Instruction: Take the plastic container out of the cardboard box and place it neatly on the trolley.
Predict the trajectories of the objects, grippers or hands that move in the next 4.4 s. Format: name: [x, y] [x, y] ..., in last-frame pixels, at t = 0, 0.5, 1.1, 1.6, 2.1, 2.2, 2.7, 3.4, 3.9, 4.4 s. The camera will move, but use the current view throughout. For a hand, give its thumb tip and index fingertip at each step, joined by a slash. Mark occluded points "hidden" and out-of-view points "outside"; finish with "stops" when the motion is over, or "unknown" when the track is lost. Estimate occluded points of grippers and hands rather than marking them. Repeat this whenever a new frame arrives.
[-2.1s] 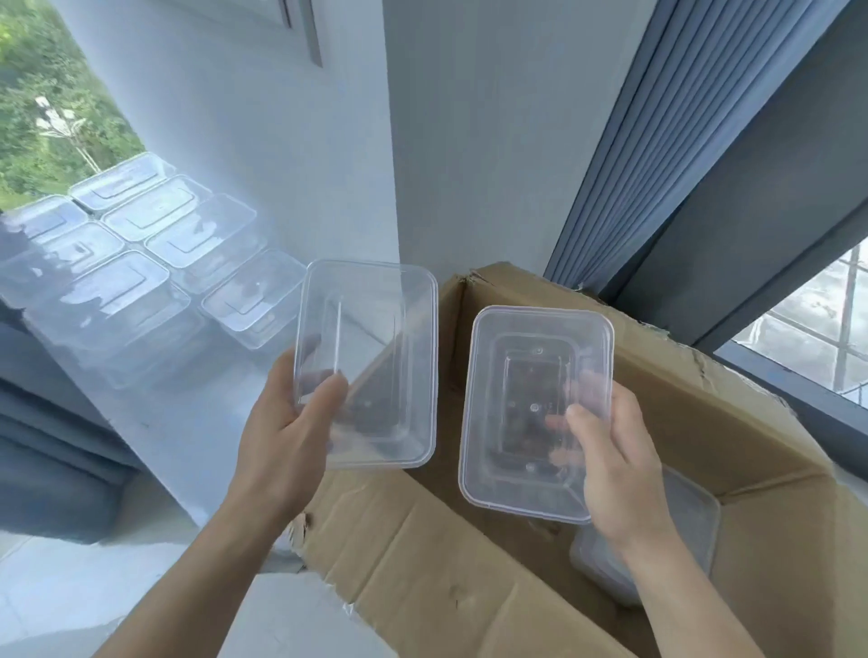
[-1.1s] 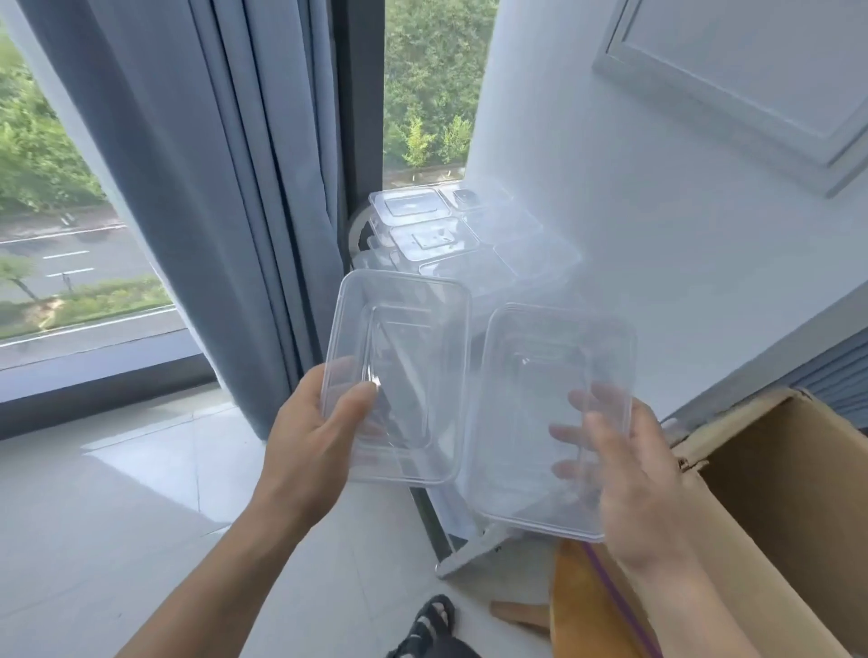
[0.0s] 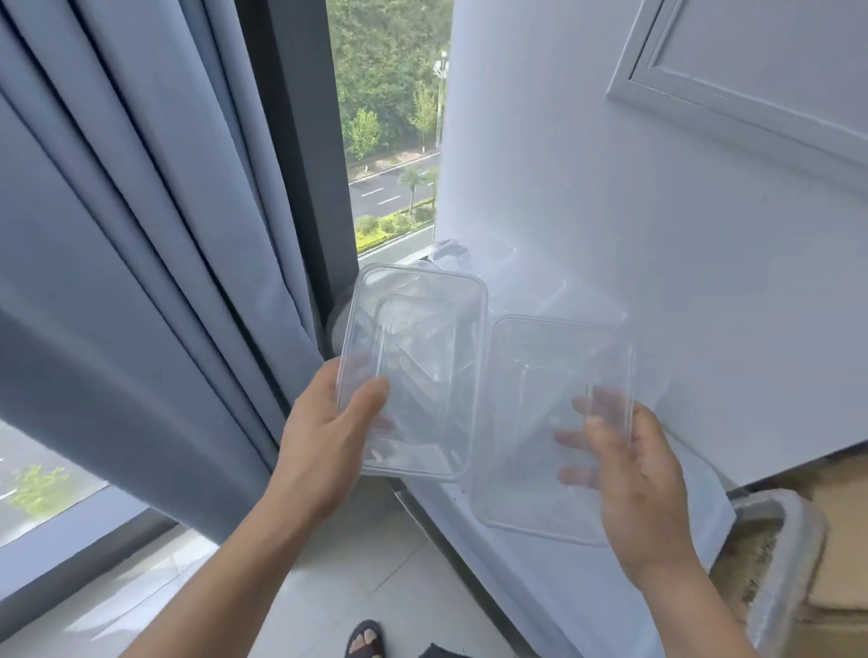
clear plastic container: [412, 372] [507, 323] [591, 293] [596, 286] [604, 289] [615, 293] [671, 344] [663, 358] stops
clear plastic container: [553, 429] [627, 392] [665, 371] [633, 377] [634, 378] [633, 379] hidden hidden hidden hidden
left hand: [387, 379]/[391, 370] [488, 319]/[484, 303] [581, 288]/[570, 280] [584, 280]/[574, 277] [594, 281]/[581, 281] [605, 285]/[591, 284] [659, 335]/[636, 321] [651, 381]/[645, 310] [643, 388]/[645, 310] [641, 392]/[645, 309]
right hand: [598, 421]/[590, 394] [654, 387]/[658, 382] [680, 375]/[686, 378] [647, 378]/[653, 387] [657, 376]/[673, 392] [673, 366]/[697, 386] [683, 352]/[695, 353] [676, 368]/[681, 369] [671, 368]/[671, 370] [678, 367]/[685, 375]

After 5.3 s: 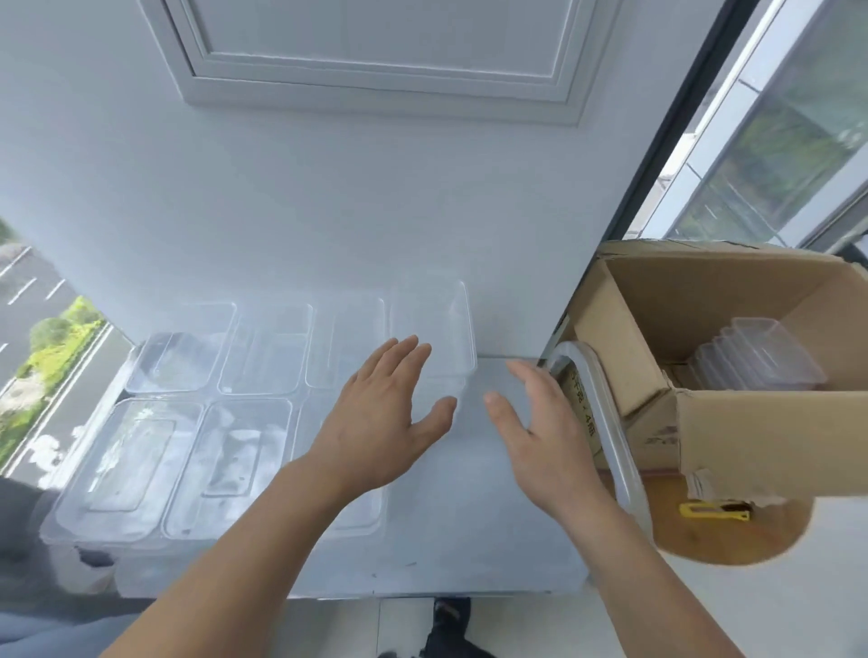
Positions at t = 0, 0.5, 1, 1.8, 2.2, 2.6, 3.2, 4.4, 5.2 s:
clear plastic container: [779, 351] [779, 351] [779, 351] [779, 351] [779, 351] [779, 351] [777, 347] [804, 303] [769, 305]
clear plastic container: hidden hidden hidden hidden hidden hidden hidden [854, 298] [752, 366]
left hand: [450, 394]/[424, 335] [607, 533]/[587, 437] outside outside [834, 318]/[794, 290] [809, 300]/[770, 282] [790, 313]/[751, 299] [789, 288]/[785, 296] [757, 288]/[753, 301]
right hand: [491, 390]/[509, 353] [676, 587]/[692, 527] outside outside outside [835, 306]/[829, 289] [778, 351]/[791, 340] [815, 304]/[813, 287] [755, 369]/[780, 346]

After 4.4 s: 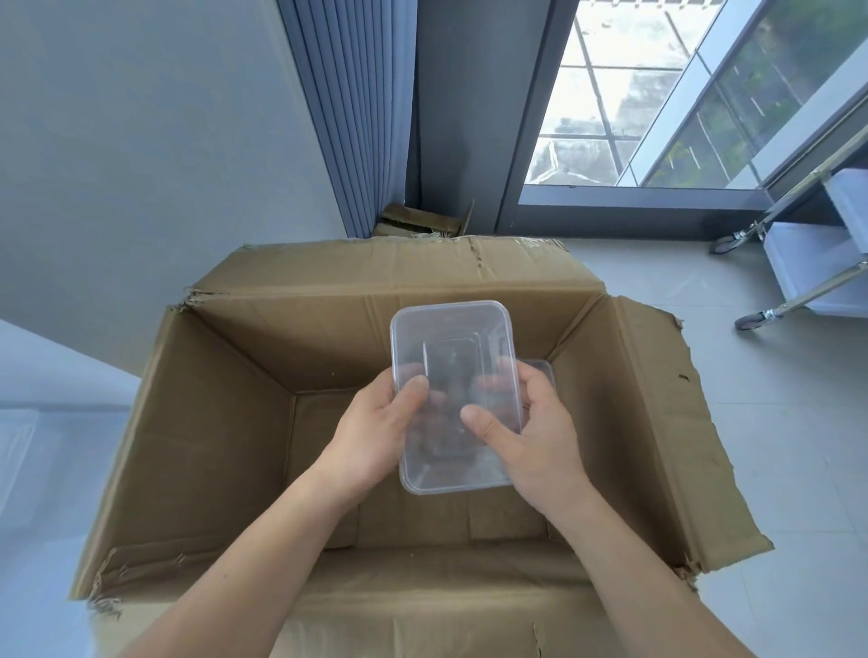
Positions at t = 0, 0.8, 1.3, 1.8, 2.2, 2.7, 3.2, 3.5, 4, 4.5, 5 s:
clear plastic container: [456, 396] [430, 385] [428, 382] [347, 411] [195, 480] outside outside outside outside outside outside
clear plastic container: [533, 393] [506, 421] [511, 414] [489, 408] [393, 487] outside outside hidden outside outside outside
left hand: [424, 375]/[443, 377] [403, 361]/[411, 375] [400, 359]/[409, 377] [313, 388]/[330, 390] [156, 484]/[137, 458] outside outside unknown
right hand: [463, 405]/[487, 364] [496, 433]/[553, 393] [510, 419]/[554, 400] [499, 404]/[531, 361] [420, 488]/[459, 422] outside outside unknown

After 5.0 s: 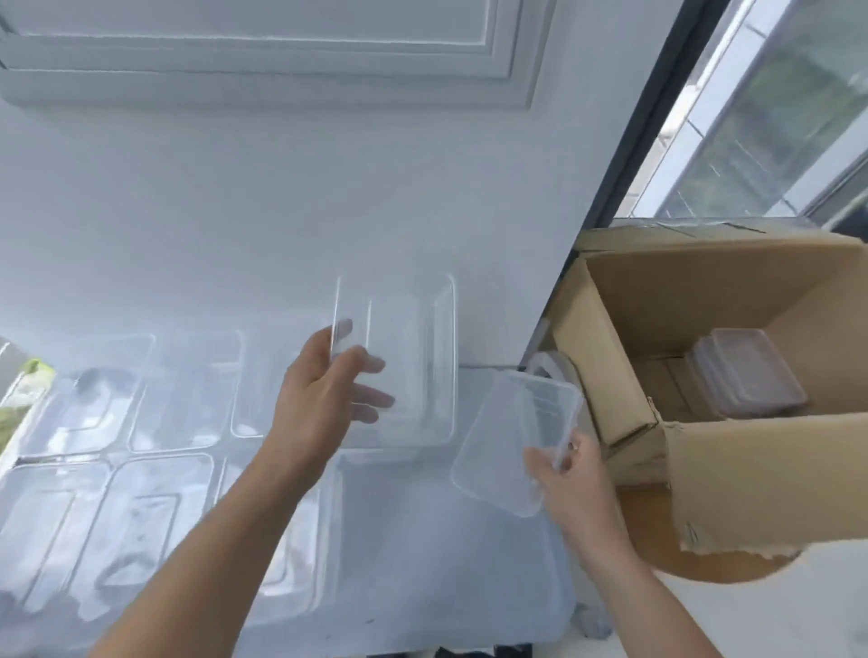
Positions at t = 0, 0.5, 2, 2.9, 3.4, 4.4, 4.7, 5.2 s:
clear plastic container: [395, 361] [367, 319] [430, 321] [501, 392] [477, 401] stops
clear plastic container: [517, 442] [491, 442] [476, 386] [476, 386] hidden hidden hidden hidden
left hand: [360, 356]/[355, 324] [336, 317]/[336, 290] [395, 308]/[398, 292] [394, 305]/[403, 302] [379, 305]/[389, 303] [372, 304]/[384, 298] [393, 320]/[404, 315] [521, 407]/[525, 393]
right hand: [522, 453]/[541, 435] [484, 454]/[508, 463] [522, 364]/[510, 372] [510, 406]/[506, 416] [480, 409]/[475, 434] [488, 409]/[484, 438] [494, 405]/[504, 440] [614, 485]/[623, 433]

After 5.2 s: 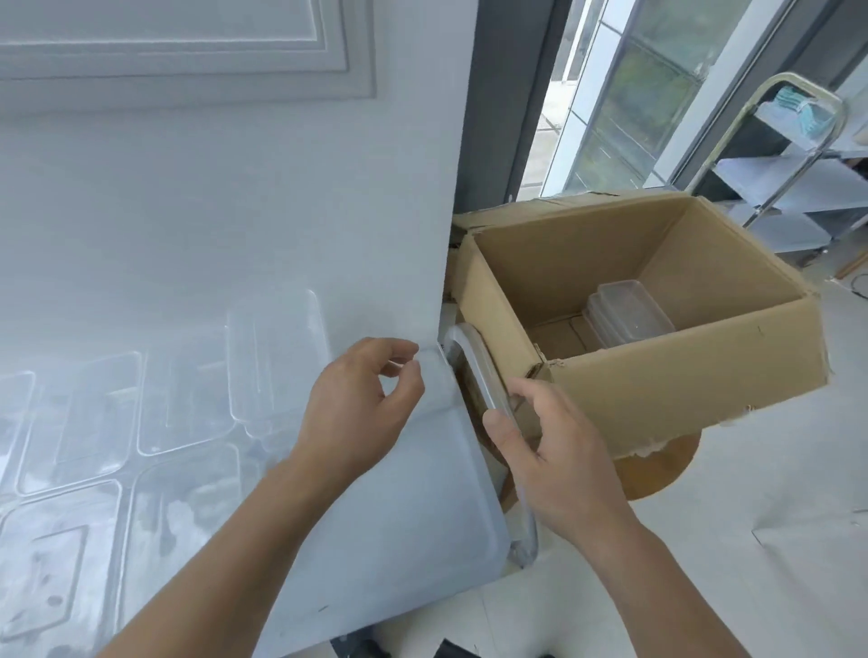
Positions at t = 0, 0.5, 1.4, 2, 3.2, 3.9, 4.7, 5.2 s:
clear plastic container: [635, 312] [635, 312] [635, 312] [635, 312] [631, 314] [664, 240] [617, 248] [622, 242]
left hand: [410, 361]/[416, 350] [796, 500]/[765, 469] [706, 292]/[682, 259] [673, 253]/[644, 237] [625, 276]/[596, 269] [649, 237]/[645, 251] [599, 243]/[607, 248] [608, 236]/[609, 241]
right hand: [490, 408]/[503, 370] outside/[832, 482] [777, 282]/[741, 271] [714, 240]/[686, 239] [627, 316]/[641, 289] [674, 229]/[672, 217] [619, 333]/[642, 309] [622, 317]/[630, 315]

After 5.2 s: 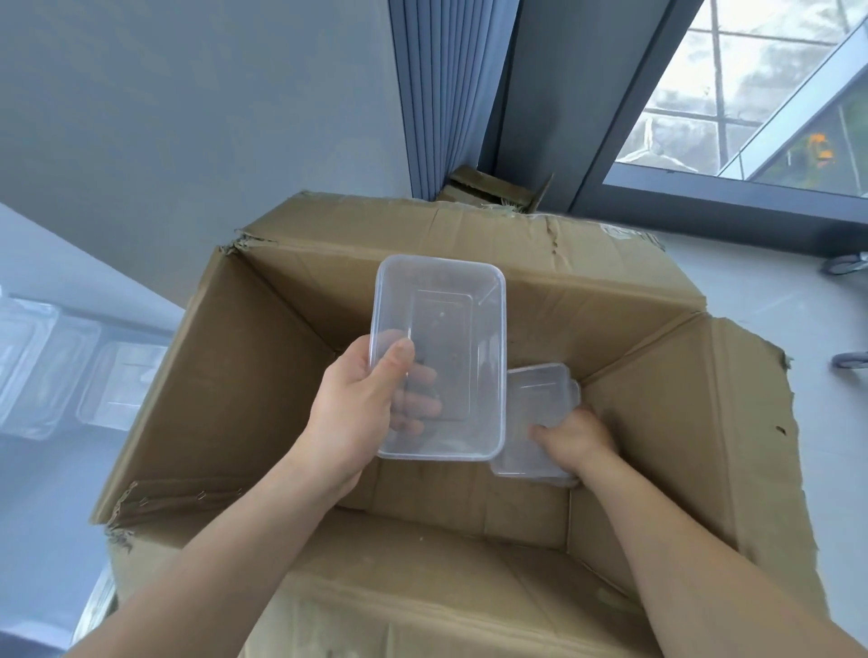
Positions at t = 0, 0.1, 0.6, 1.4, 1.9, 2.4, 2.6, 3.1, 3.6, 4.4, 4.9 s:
clear plastic container: [438, 358] [434, 358] [238, 485] outside outside outside outside outside outside outside outside
clear plastic container: [533, 421] [525, 418] [434, 485] hidden outside outside outside outside [88, 417] [111, 395] hidden
left hand: [403, 340]/[420, 346] [394, 343]/[413, 339] [166, 480]/[200, 466] outside outside outside outside outside outside outside outside
right hand: [528, 426]/[554, 423] [525, 416]/[545, 409] [460, 470]/[483, 416] unknown

